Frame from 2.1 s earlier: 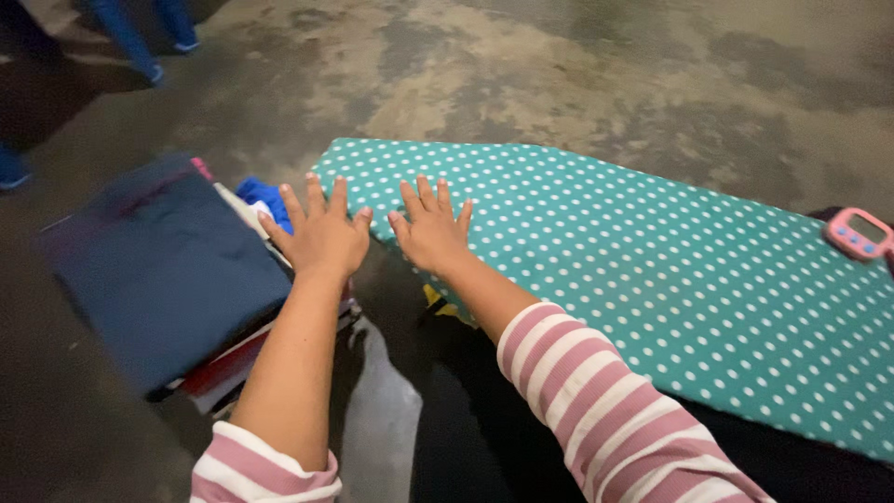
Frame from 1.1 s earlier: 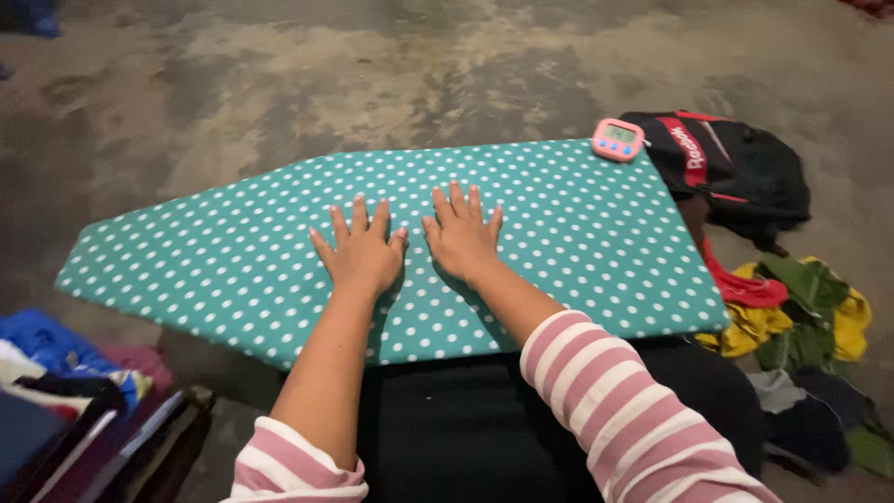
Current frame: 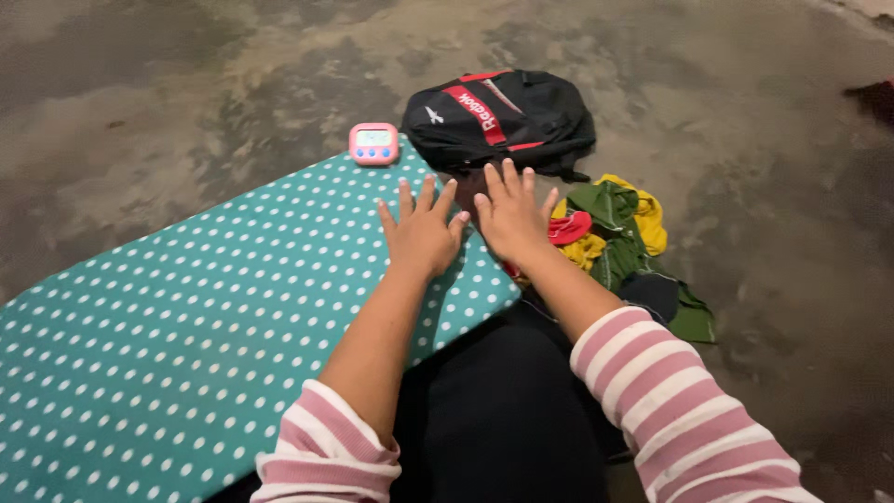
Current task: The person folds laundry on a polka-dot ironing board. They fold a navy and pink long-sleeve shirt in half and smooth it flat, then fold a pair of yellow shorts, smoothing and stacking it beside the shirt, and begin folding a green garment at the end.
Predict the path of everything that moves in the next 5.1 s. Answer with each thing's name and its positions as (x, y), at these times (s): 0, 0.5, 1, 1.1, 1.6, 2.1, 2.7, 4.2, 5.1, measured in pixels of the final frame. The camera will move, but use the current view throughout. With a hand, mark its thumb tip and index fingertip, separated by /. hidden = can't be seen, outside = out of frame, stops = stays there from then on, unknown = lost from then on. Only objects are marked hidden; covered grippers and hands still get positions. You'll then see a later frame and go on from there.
yellow ruffled shorts: (580, 253) (580, 253) (580, 253) (579, 259) (576, 230) (568, 174) (385, 215) (191, 275) (190, 283)
left hand: (465, 216)/(451, 180) (560, 210)/(554, 178) (556, 223)/(547, 189) (555, 227)/(545, 193) (557, 232)/(552, 194) (545, 211)/(541, 174) (388, 204)/(374, 193) (181, 318)/(165, 291) (226, 306)/(183, 288)
right hand: (478, 199)/(491, 165) (583, 227)/(600, 199) (559, 278)/(574, 255) (555, 295)/(571, 267) (604, 211)/(603, 209) (619, 105)/(614, 106) (420, 156)/(438, 114) (310, 260)/(287, 230) (288, 264)/(272, 250)

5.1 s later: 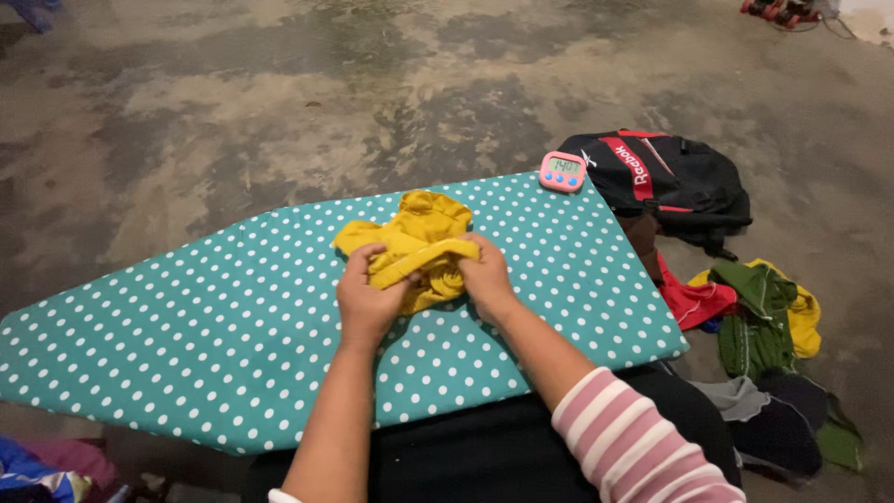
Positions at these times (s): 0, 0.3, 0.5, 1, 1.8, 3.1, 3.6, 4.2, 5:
yellow ruffled shorts: (416, 247) (431, 258) (432, 264) (402, 275) (416, 260) (421, 231) (414, 259) (407, 245) (397, 277)
left hand: (408, 276)/(382, 252) (394, 270)/(387, 244) (391, 268)/(388, 254) (360, 270)/(373, 253) (382, 263)/(375, 249) (414, 261)/(364, 232) (353, 264)/(360, 238) (357, 304)/(385, 239) (374, 257)/(342, 286)
right hand: (455, 256)/(446, 241) (443, 269)/(428, 251) (437, 290)/(414, 279) (432, 260)/(436, 237) (453, 241)/(452, 232) (464, 231)/(450, 225) (482, 217)/(454, 218) (462, 226)/(481, 244) (442, 278)/(452, 280)

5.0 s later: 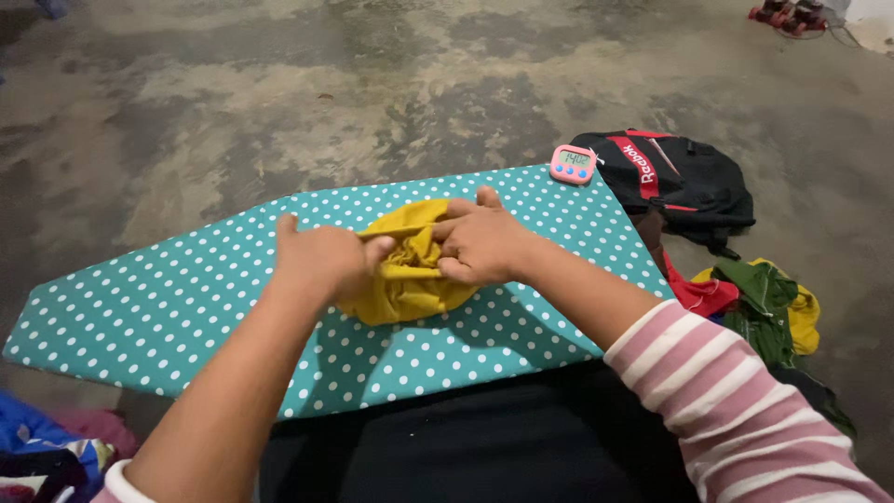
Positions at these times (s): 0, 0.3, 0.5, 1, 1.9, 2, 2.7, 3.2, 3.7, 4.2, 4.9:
yellow ruffled shorts: (405, 263) (392, 232) (390, 180) (437, 232) (408, 219) (406, 220) (386, 220) (385, 220) (379, 223) (380, 222) (394, 226)
left hand: (382, 242)/(350, 270) (329, 225)/(332, 214) (329, 175)/(325, 161) (368, 196)/(360, 182) (377, 257)/(367, 241) (349, 248)/(346, 232) (413, 274)/(409, 268) (411, 273)/(410, 266) (410, 275)/(404, 261) (354, 254)/(348, 245) (357, 260)/(361, 250)
right hand: (449, 264)/(459, 267) (452, 202)/(483, 210) (466, 158)/(487, 149) (461, 146)/(481, 150) (445, 254)/(437, 238) (449, 242)/(443, 230) (435, 229)/(436, 249) (452, 216)/(441, 225) (429, 234)/(413, 227) (426, 237)/(424, 224) (398, 273)/(402, 248)

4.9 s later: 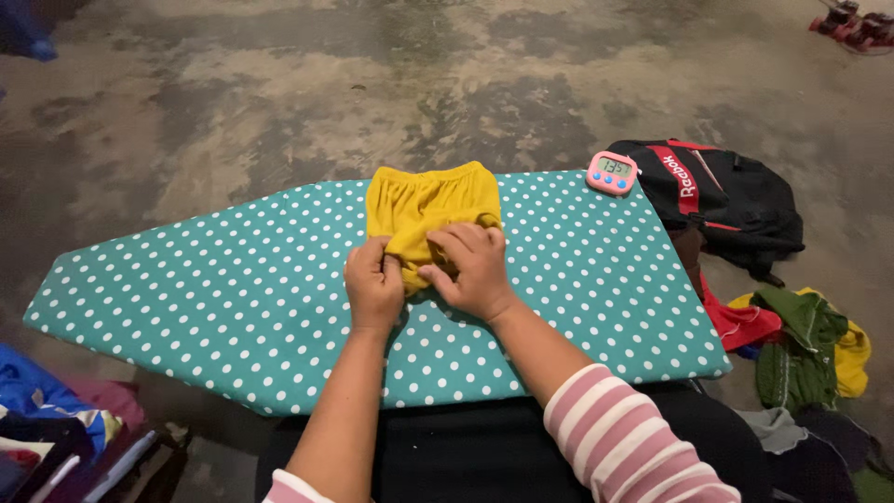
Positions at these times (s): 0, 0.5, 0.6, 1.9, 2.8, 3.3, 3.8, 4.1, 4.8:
yellow ruffled shorts: (430, 221) (430, 221) (431, 223) (436, 221) (414, 236) (397, 236) (421, 225) (413, 212) (413, 117)
left hand: (391, 252)/(396, 242) (397, 259)/(402, 246) (390, 257)/(394, 243) (381, 239)/(376, 243) (343, 154)/(338, 164) (308, 125)/(305, 129) (423, 222)/(418, 203) (407, 267)/(410, 249) (298, 90)/(317, 74)
right hand: (431, 269)/(437, 244) (436, 263)/(443, 259) (446, 241)/(451, 244) (463, 241)/(471, 217) (474, 229)/(477, 214) (478, 213)/(476, 220) (463, 220)/(465, 204) (471, 260)/(468, 243) (551, 68)/(522, 43)

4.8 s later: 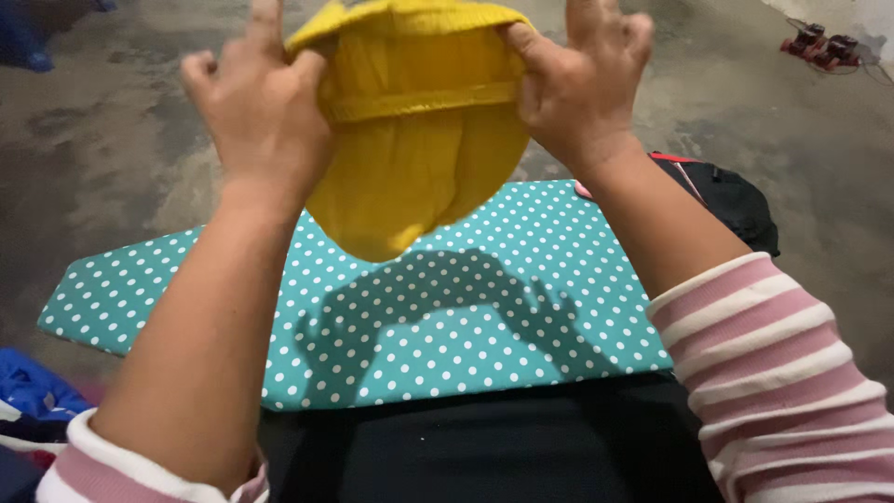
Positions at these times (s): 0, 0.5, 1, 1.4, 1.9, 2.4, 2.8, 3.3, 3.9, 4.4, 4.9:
yellow ruffled shorts: (412, 126) (418, 169) (429, 207) (388, 36) (449, 231) (388, 140) (387, 262) (396, 259) (431, 263) (436, 259) (440, 259)
left hand: (301, 99)/(319, 84) (327, 129)/(322, 107) (311, 170)/(324, 153) (281, 92)/(275, 31) (320, 107)/(323, 80) (318, 183)/(333, 156) (368, 255)/(368, 247) (373, 262)/(358, 236) (404, 290)/(388, 288) (409, 244)/(395, 237) (401, 233)/(391, 239)
right hand: (544, 81)/(516, 58) (510, 104)/(525, 95) (534, 113)/(530, 123) (540, 42)/(520, 27) (547, 49)/(543, 57) (498, 128)/(487, 113) (487, 231)/(478, 225) (456, 290)/(450, 244) (516, 267)/(497, 241) (522, 259)/(505, 233) (519, 258)/(514, 238)

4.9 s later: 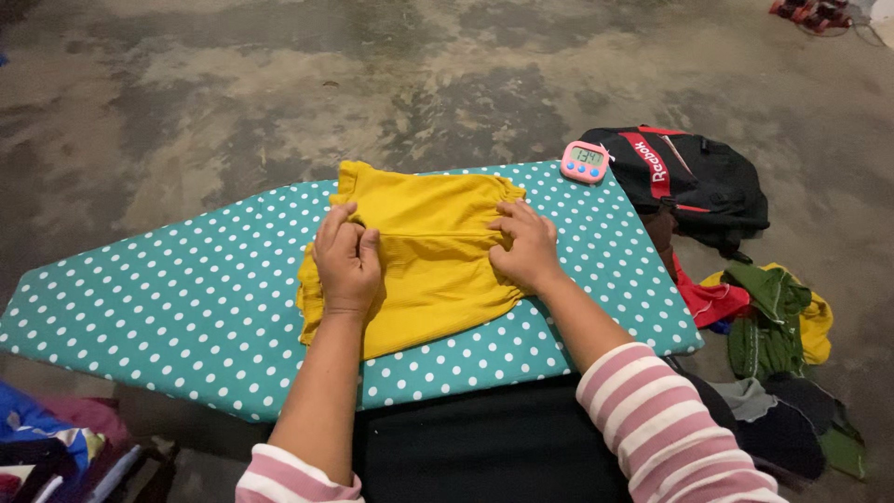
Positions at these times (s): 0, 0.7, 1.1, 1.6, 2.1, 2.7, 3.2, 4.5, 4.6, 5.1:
yellow ruffled shorts: (416, 254) (419, 272) (414, 274) (393, 273) (388, 220) (397, 247) (396, 244) (418, 251) stops
left hand: (372, 230)/(363, 237) (372, 231)/(362, 237) (367, 250)/(365, 225) (323, 206)/(322, 205) (324, 254)/(340, 250) (371, 246)/(371, 232) (393, 259)/(364, 226) (444, 209)/(445, 218) (442, 222)/(425, 208) (386, 226)/(349, 224)
right hand: (498, 248)/(493, 228) (509, 232)/(503, 222) (503, 229)/(502, 218) (501, 205)/(490, 181) (487, 227)/(481, 222) (477, 228)/(513, 217) (481, 222)/(497, 205) (445, 223)/(449, 191) (449, 223)/(448, 193) (452, 226)/(455, 201)

